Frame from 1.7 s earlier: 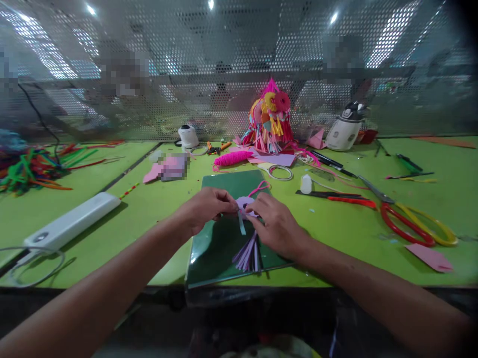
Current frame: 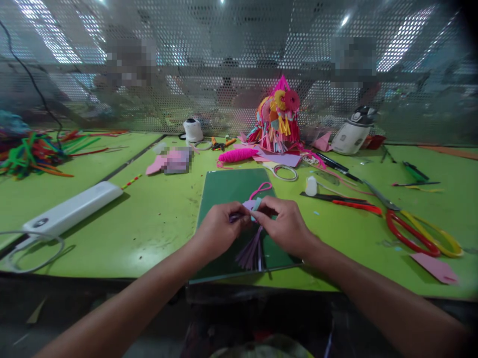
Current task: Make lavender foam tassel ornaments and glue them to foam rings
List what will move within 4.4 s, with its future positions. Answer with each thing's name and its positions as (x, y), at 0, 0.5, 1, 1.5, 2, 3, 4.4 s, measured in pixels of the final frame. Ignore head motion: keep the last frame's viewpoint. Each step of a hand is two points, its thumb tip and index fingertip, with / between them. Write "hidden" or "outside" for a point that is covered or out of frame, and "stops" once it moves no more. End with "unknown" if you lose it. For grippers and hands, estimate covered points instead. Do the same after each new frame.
left hand: (251, 219)/(251, 223) (255, 214)/(253, 217) (251, 219)/(255, 215) (249, 220)/(258, 221) (254, 220)/(255, 211) (256, 221)/(251, 221) (257, 218)/(250, 219)
right hand: (253, 213)/(259, 221) (252, 209)/(258, 213) (253, 211)/(260, 212) (253, 213)/(261, 216) (253, 211)/(260, 214) (249, 215)/(258, 217) (273, 197)/(274, 197)

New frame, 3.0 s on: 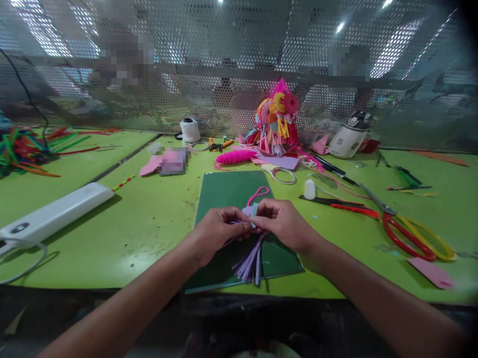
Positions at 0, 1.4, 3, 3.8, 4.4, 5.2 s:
lavender foam tassel: (241, 222) (242, 221) (237, 212) stops
red and yellow handled scissors: (401, 225) (401, 225) (341, 259) (319, 256) (326, 256) (327, 259)
left hand: (256, 226)/(251, 226) (257, 223)/(249, 224) (250, 218)/(243, 206) (252, 218)/(247, 202) (250, 217)/(250, 199) (252, 219)/(250, 198)
right hand: (249, 220)/(258, 222) (273, 201)/(274, 201) (359, 284)/(328, 242) (339, 282)/(308, 240) (339, 280)/(314, 239) (345, 285)/(312, 243)

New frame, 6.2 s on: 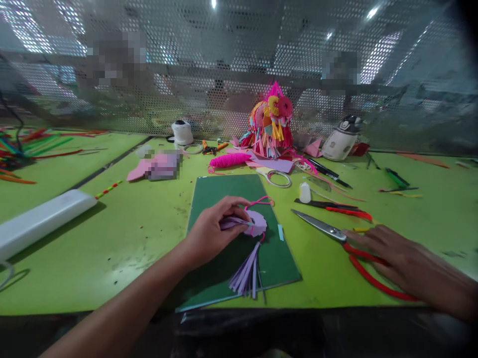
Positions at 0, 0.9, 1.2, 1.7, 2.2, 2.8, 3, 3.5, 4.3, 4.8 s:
lavender foam tassel: (234, 224) (243, 232) (246, 234) (257, 233) (248, 231) (244, 226) stops
red and yellow handled scissors: (355, 246) (362, 238) stops
small white glue bottle: (305, 192) (305, 192) (305, 192) (305, 192) (305, 192) (305, 192) (305, 192) (308, 183) (286, 228) (281, 234)
left hand: (246, 227)/(249, 206) (252, 235)/(262, 220) (251, 236)/(261, 223) (245, 237)/(260, 221) (251, 237)/(260, 214) (252, 230)/(257, 232) (251, 227)/(254, 232) (248, 228)/(254, 228) (251, 227)/(255, 229) (251, 230)/(254, 233)
right hand: (371, 255)/(346, 237) (257, 233)/(263, 233) (257, 230)/(263, 233) (263, 219)/(266, 229) (264, 230)/(259, 231) (283, 220)/(277, 219) (313, 191)/(312, 197) (306, 186)/(311, 193) (287, 237)/(279, 223) (285, 244)/(274, 227)

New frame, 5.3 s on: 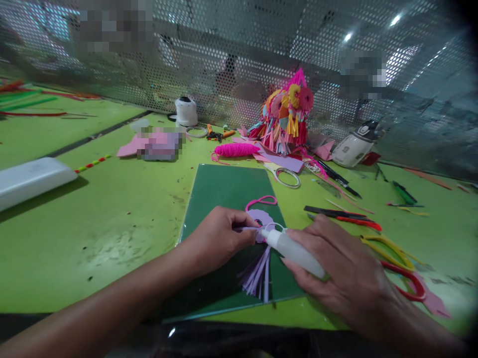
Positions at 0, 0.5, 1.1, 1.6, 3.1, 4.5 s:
lavender foam tassel: (247, 229) (249, 230) (254, 230) (255, 229) (252, 234) (253, 182)
small white glue bottle: (296, 253) (297, 246) (322, 198) (329, 205) stops
left hand: (263, 234)/(263, 239) (262, 232)/(261, 238) (263, 231)/(261, 236) (263, 230)/(260, 237) (265, 236)/(265, 237) (234, 177)/(237, 175)
right hand: (297, 261)/(288, 241) (293, 248)/(293, 239) (318, 201)/(319, 191) (284, 239)/(280, 219) (267, 237)/(267, 234) (296, 191)/(294, 200)

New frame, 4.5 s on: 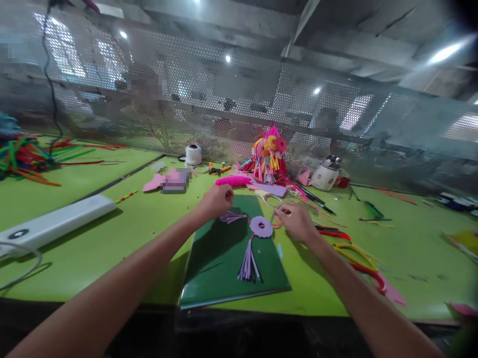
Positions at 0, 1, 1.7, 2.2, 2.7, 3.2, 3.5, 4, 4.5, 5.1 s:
lavender foam tassel: (249, 264) (254, 252) (243, 237) (245, 235) (239, 238) (233, 243) (234, 240) (236, 244) stops
light blue foam strip: (280, 252) (280, 252) (280, 252) (280, 252) (285, 248) (259, 237) (252, 231) stops
left hand: (232, 202)/(235, 201) (265, 256)/(250, 248) (237, 237)/(239, 233) (241, 236)/(242, 238) (243, 231)/(241, 233) (250, 232)/(245, 230) (249, 230)/(245, 228) (251, 231)/(253, 233) stops
right hand: (277, 210)/(277, 216) (369, 205)/(369, 207) (351, 248)/(351, 256) (286, 250)/(286, 248) (288, 247)/(286, 246) (261, 237)/(266, 236) (252, 230)/(257, 227) (253, 229)/(260, 228) (253, 227)/(260, 227) (253, 232)/(258, 227)

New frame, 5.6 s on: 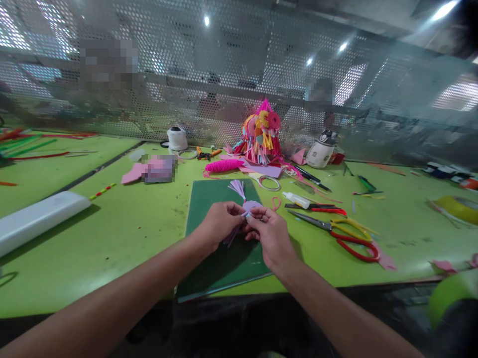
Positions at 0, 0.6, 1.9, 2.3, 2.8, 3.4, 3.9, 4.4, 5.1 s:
lavender foam tassel: (233, 234) (227, 230) (235, 228) (230, 228) (231, 228) (229, 231) (225, 228) (227, 226) (234, 214)
left hand: (247, 218)/(246, 216) (243, 221)/(244, 218) (250, 214)/(248, 219) (247, 213)/(247, 222) (248, 216)/(245, 224) (245, 219)/(245, 227) (243, 215)/(242, 224) (244, 212)/(243, 221) (242, 220)/(238, 214)
right hand: (247, 217)/(252, 212) (256, 218)/(246, 215) (248, 216)/(250, 207) (266, 225)/(245, 210) (257, 227)/(245, 216) (256, 229)/(253, 226) (260, 222)/(251, 219) (254, 225)/(250, 226) (237, 208)/(244, 210)

